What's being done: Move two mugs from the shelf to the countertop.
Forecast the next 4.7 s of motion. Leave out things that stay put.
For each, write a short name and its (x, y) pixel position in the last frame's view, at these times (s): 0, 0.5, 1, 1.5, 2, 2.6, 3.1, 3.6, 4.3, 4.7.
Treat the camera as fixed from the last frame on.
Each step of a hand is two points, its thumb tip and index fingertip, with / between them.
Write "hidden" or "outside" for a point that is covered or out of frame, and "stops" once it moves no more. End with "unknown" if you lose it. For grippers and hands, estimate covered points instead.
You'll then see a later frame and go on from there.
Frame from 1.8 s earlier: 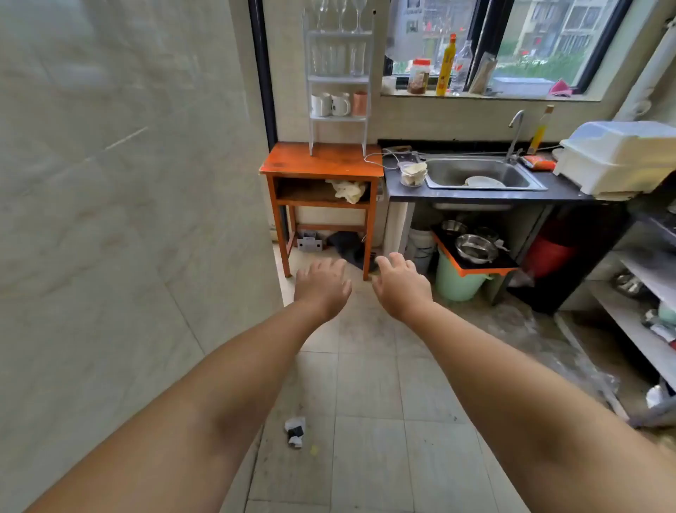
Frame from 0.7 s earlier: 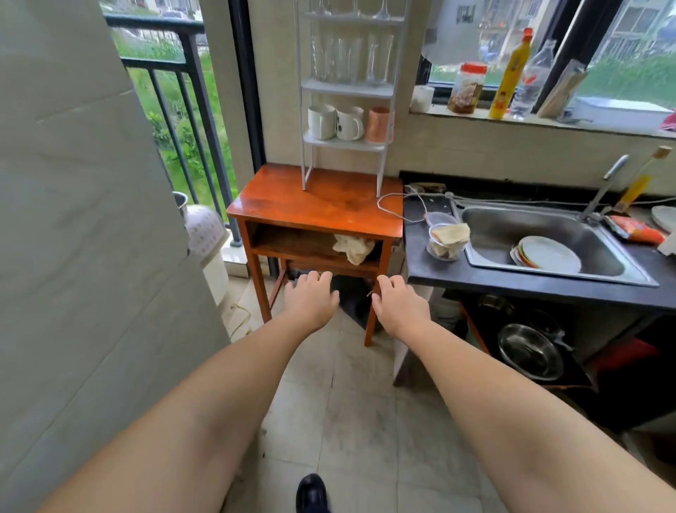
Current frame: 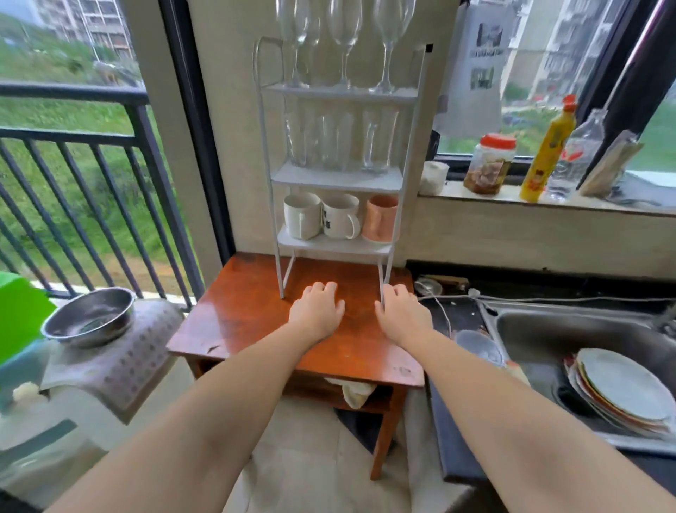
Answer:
white mug with dark print: (340, 216) (340, 216) (340, 215) (330, 224) (326, 259) (471, 395) outside hidden hidden hidden
pink mug: (381, 218) (381, 218) (378, 218) (370, 223) (379, 264) (571, 476) hidden hidden hidden hidden
left hand: (341, 298)/(333, 284) (354, 227)/(351, 228) (347, 223)/(356, 229) (325, 229)/(334, 239) (319, 262)/(325, 278) (461, 404)/(475, 416) outside unknown
right hand: (377, 299)/(383, 292) (370, 228)/(374, 227) (373, 221)/(365, 231) (366, 230)/(354, 240) (381, 265)/(364, 282) (580, 469)/(552, 494) unknown

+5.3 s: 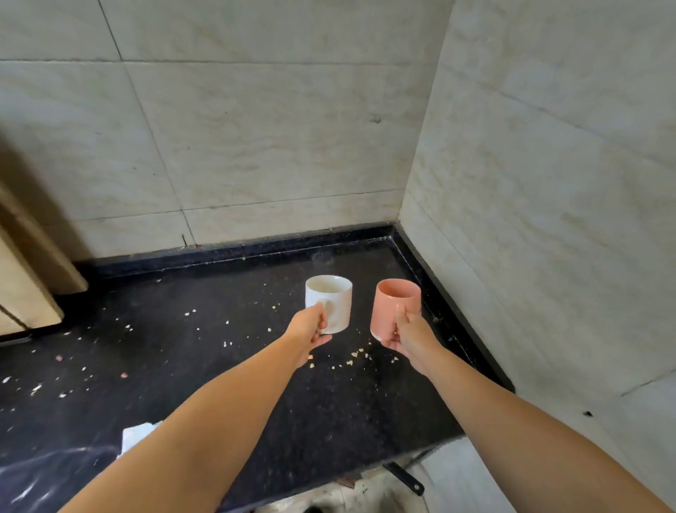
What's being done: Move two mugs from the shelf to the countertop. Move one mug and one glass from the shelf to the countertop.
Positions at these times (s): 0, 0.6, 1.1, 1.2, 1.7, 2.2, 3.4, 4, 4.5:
white mug with dark print: (328, 303) (352, 255) (355, 236) (356, 235) (355, 237) (355, 237) hidden hidden hidden
pink mug: (396, 307) (389, 247) (388, 232) (387, 231) (386, 232) (386, 232) hidden hidden hidden
left hand: (317, 310)/(323, 321) (343, 263)/(350, 272) (349, 247)/(354, 256) (350, 247)/(355, 255) (347, 249)/(344, 256) (349, 243)/(339, 234) outside unknown
right hand: (398, 306)/(406, 302) (391, 249)/(394, 252) (390, 243)/(385, 248) (388, 244)/(381, 251) (389, 247)/(390, 251) (385, 240)/(388, 227) outside unknown

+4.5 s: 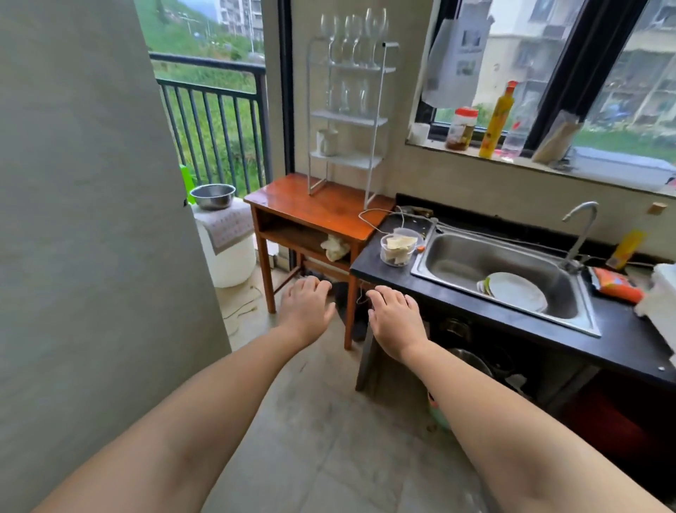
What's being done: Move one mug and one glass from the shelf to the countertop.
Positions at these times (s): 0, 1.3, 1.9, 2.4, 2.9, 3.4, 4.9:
plain white mug: (327, 142) (327, 142) (327, 140) (329, 143) (320, 141) (300, 169) outside
tall clear glass with handle: (363, 97) (363, 97) (363, 97) (363, 95) (353, 93) (329, 140) outside
left hand: (333, 302)/(329, 285) (313, 148)/(313, 147) (327, 142)/(327, 148) (326, 143)/(328, 147) (316, 138)/(320, 145) (295, 166)/(301, 170) outside
right hand: (368, 310)/(367, 291) (336, 136)/(341, 130) (364, 99)/(366, 104) (365, 96)/(358, 99) (355, 93)/(348, 99) (334, 139)/(325, 143) outside

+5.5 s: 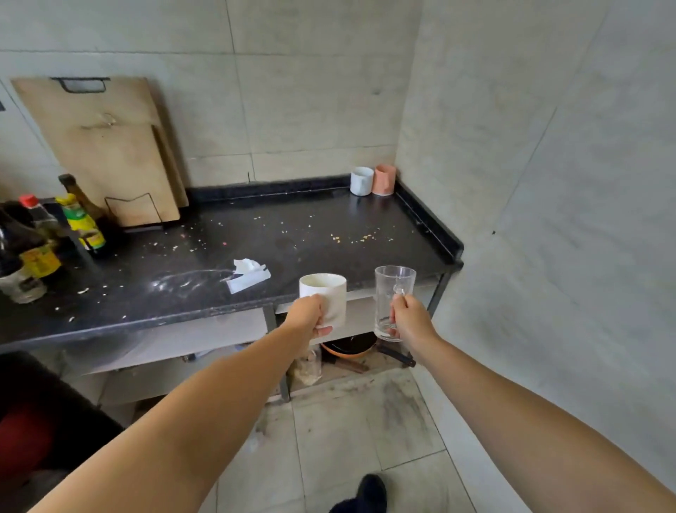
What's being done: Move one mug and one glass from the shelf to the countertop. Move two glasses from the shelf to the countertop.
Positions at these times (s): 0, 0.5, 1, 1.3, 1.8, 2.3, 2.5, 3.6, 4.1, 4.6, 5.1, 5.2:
plain white mug: (323, 299) (343, 230) (321, 198) (318, 185) (322, 178) (324, 178) (324, 177) (327, 182) (327, 182) hidden hidden hidden
tall clear glass with handle: (393, 301) (397, 223) (354, 195) (342, 184) (342, 176) (345, 177) (345, 178) (345, 183) (345, 183) hidden hidden hidden
left hand: (317, 308)/(323, 301) (339, 237)/(338, 237) (316, 203)/(318, 207) (313, 191)/(316, 194) (319, 187)/(323, 188) (321, 192)/(324, 192) (321, 191)/(323, 192) (276, 186)/(269, 184) (245, 266)/(229, 265) outside unknown
right hand: (399, 296)/(390, 309) (399, 217)/(393, 225) (356, 192)/(352, 198) (345, 183)/(342, 188) (341, 179)/(339, 183) (343, 183)/(338, 188) (342, 182)/(339, 188) (302, 190)/(292, 184) (267, 251)/(248, 246) outside unknown

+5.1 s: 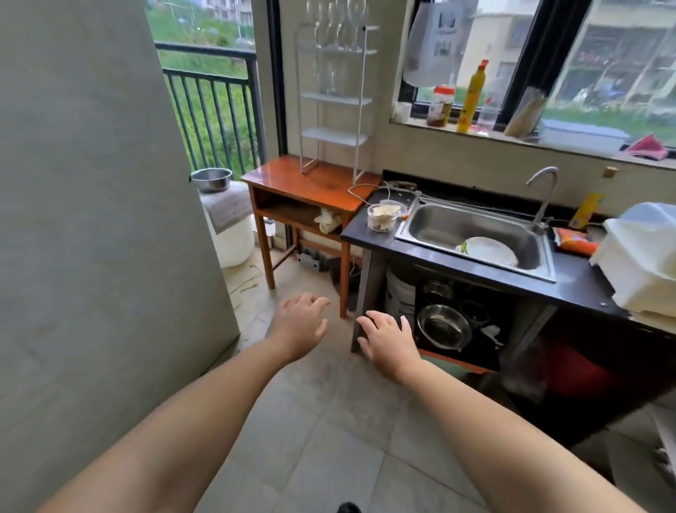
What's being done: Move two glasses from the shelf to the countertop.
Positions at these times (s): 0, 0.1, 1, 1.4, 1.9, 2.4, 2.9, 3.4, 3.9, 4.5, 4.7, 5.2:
patterned clear glass with handle: hidden hidden (319, 78) (319, 78) (319, 78) (319, 78) (318, 76) (311, 76) (288, 95) (317, 158) (335, 185) (415, 280)
ribbed clear glass with handle: hidden hidden (335, 80) (335, 80) (335, 80) (335, 80) (336, 80) (334, 80) (319, 96) (346, 173) (369, 205) (449, 333)
left hand: (328, 316)/(329, 295) (316, 292)/(316, 273) (276, 165)/(278, 158) (281, 132)/(284, 127) (309, 92)/(310, 87) (319, 79)/(320, 82) (318, 74)/(320, 79) (310, 76)/(310, 79) (286, 94)/(288, 96) (315, 158)/(319, 161) (336, 187)/(332, 187) (417, 284)/(408, 283)
right hand: (359, 336)/(357, 317) (346, 314)/(346, 298) (295, 173)/(298, 166) (291, 130)/(296, 125) (322, 90)/(326, 82) (332, 76)/(328, 83) (336, 74)/(331, 78) (334, 73)/(329, 78) (320, 90)/(312, 93) (349, 168)/(338, 172) (373, 203)/(361, 205) (456, 339)/(435, 334)

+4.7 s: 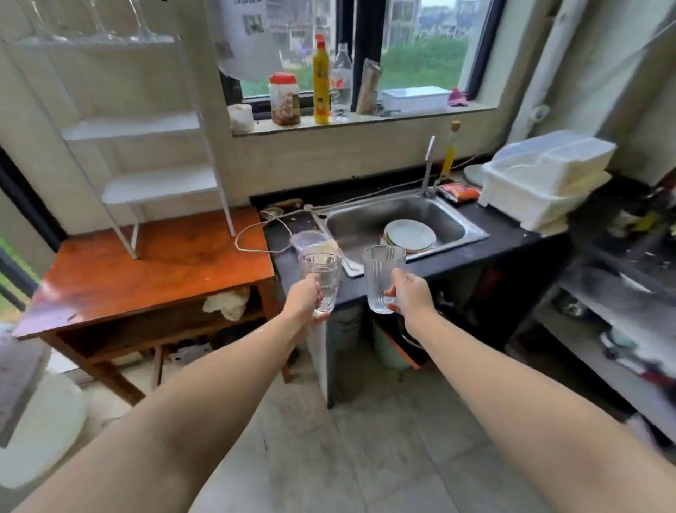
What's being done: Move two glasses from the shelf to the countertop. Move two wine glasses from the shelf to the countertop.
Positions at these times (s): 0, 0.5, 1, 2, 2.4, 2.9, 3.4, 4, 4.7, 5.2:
patterned clear glass with handle: (320, 278) (546, 349) outside outside outside outside outside outside stops
ribbed clear glass with handle: (383, 278) (630, 385) outside outside outside outside outside outside stops
left hand: (318, 278)/(324, 285) (539, 349)/(550, 359) outside outside outside outside outside outside outside outside
right hand: (394, 274)/(389, 288) (646, 389)/(640, 403) outside outside outside outside outside outside outside outside

